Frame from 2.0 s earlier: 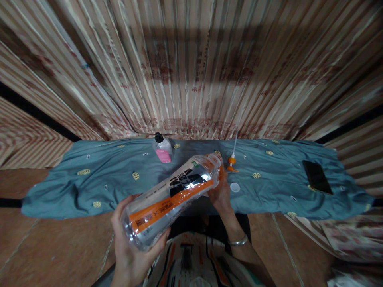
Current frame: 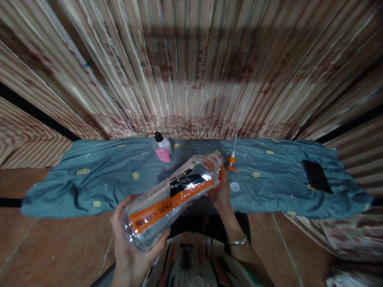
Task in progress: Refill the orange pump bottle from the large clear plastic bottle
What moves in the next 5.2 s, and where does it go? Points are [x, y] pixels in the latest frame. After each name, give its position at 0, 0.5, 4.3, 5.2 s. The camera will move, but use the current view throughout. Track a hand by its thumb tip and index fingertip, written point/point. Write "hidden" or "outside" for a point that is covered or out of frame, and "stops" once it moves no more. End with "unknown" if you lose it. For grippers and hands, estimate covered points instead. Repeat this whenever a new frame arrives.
left hand: [162, 222]/[133, 199] [163, 221]/[133, 199] [163, 222]/[132, 198] [169, 218]/[136, 197]

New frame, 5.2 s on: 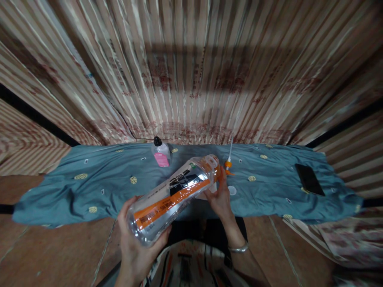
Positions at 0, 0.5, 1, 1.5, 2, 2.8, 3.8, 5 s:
left hand: [167, 219]/[135, 199] [168, 219]/[133, 199] [169, 220]/[133, 200] [168, 220]/[132, 200] [170, 233]/[126, 195] [168, 224]/[133, 201] [162, 222]/[132, 198] [158, 225]/[128, 198]
right hand: [200, 183]/[219, 164] [200, 205]/[202, 193] [181, 207]/[177, 191] [177, 202]/[177, 194] [177, 203]/[178, 194] [183, 207]/[177, 197] [198, 184]/[210, 160] [196, 180]/[208, 161]

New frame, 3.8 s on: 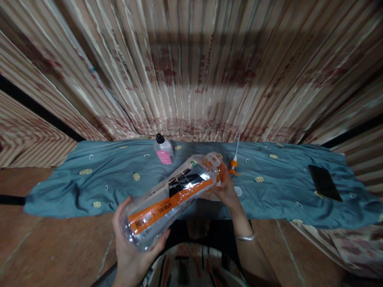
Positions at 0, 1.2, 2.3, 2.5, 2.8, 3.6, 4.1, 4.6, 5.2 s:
left hand: [163, 223]/[132, 198] [159, 227]/[127, 198] [158, 224]/[127, 197] [158, 224]/[126, 197] [157, 228]/[126, 199] [158, 227]/[126, 195] [162, 223]/[129, 191] [155, 222]/[124, 192] [158, 221]/[131, 195]

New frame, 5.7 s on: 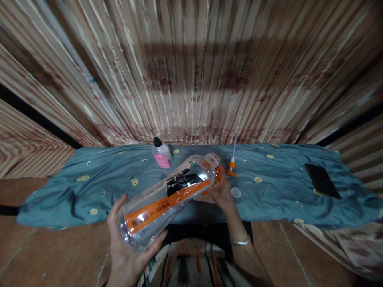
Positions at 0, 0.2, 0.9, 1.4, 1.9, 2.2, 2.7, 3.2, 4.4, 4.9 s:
left hand: [156, 221]/[125, 195] [158, 222]/[127, 195] [155, 220]/[126, 195] [159, 223]/[125, 195] [159, 227]/[125, 197] [159, 225]/[124, 195] [156, 224]/[122, 198] [161, 227]/[122, 196] [156, 227]/[122, 199] [157, 225]/[122, 195]

